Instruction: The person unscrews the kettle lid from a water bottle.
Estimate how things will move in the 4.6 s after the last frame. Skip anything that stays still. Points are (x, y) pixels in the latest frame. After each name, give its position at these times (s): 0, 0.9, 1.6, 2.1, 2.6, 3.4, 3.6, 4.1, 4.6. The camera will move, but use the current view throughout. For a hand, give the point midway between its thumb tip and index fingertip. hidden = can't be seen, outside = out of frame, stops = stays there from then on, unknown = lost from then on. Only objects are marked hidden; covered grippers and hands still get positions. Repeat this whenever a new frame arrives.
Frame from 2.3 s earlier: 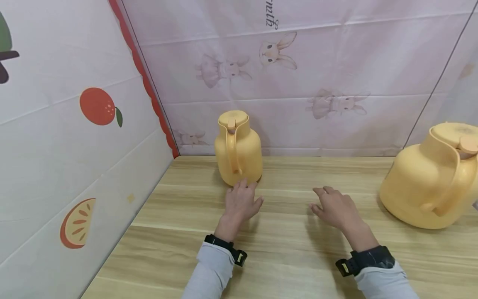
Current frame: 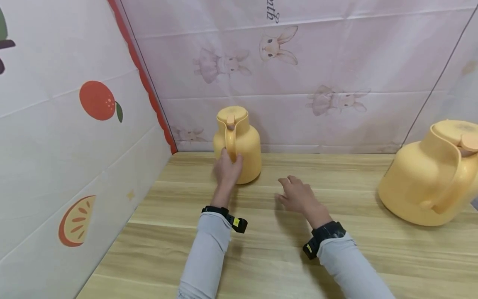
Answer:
yellow kettle: (238, 149) (238, 149) (242, 153) (247, 159) (252, 163) (264, 169) (267, 172) (281, 177) (294, 184)
yellow and white kettle lid: (232, 115) (232, 114) (236, 118) (242, 122) (247, 126) (261, 131) (265, 133) (280, 138) (297, 145)
left hand: (233, 154) (231, 153) (229, 158) (231, 162) (233, 168) (243, 177) (246, 180) (255, 186) (265, 188)
right hand: (275, 188) (268, 189) (270, 193) (280, 196) (289, 198) (309, 197) (313, 197) (324, 196) (337, 195)

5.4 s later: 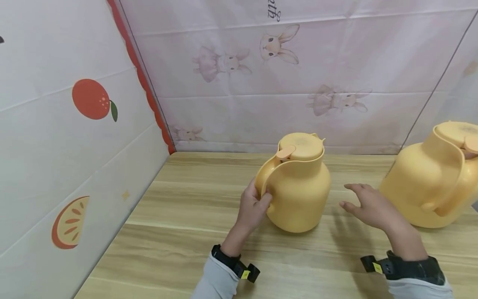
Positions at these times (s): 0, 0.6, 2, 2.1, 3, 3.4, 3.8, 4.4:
right hand: (337, 194) (334, 180) (303, 148) (301, 148) (283, 149) stops

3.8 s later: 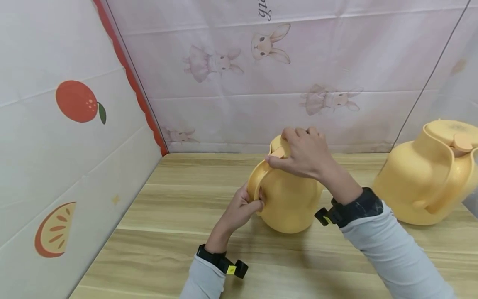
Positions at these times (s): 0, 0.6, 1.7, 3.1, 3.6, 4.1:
right hand: (273, 151) (274, 153) (289, 156) (305, 136) (295, 131) (287, 130)

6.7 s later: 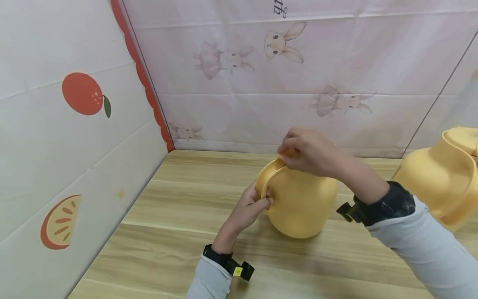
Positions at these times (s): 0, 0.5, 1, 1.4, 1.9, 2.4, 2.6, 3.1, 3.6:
right hand: (278, 157) (285, 167) (296, 170) (310, 170) (321, 168) (333, 160) (335, 154) (326, 140) (312, 132)

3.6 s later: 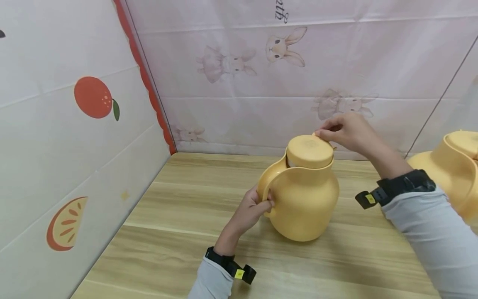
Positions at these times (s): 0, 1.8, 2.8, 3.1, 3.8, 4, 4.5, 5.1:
right hand: (313, 135) (278, 141) (283, 158) (284, 159) (292, 155) (293, 154) (292, 155) (294, 148)

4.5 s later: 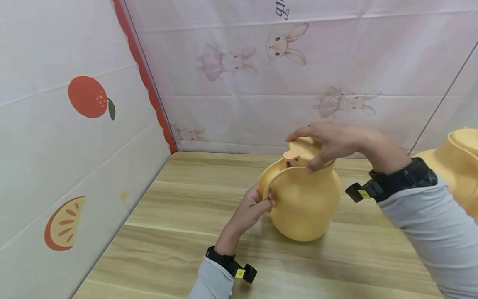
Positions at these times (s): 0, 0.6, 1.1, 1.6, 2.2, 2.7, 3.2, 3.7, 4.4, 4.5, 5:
yellow and white kettle lid: (310, 150) (312, 146) (316, 143) (338, 142) (361, 159) (364, 180) (370, 189) (375, 189) (370, 197) (368, 200) (359, 216)
right hand: (293, 156) (296, 148) (301, 143) (322, 143) (351, 158) (353, 177) (368, 187) (376, 190) (374, 207) (372, 209) (361, 222)

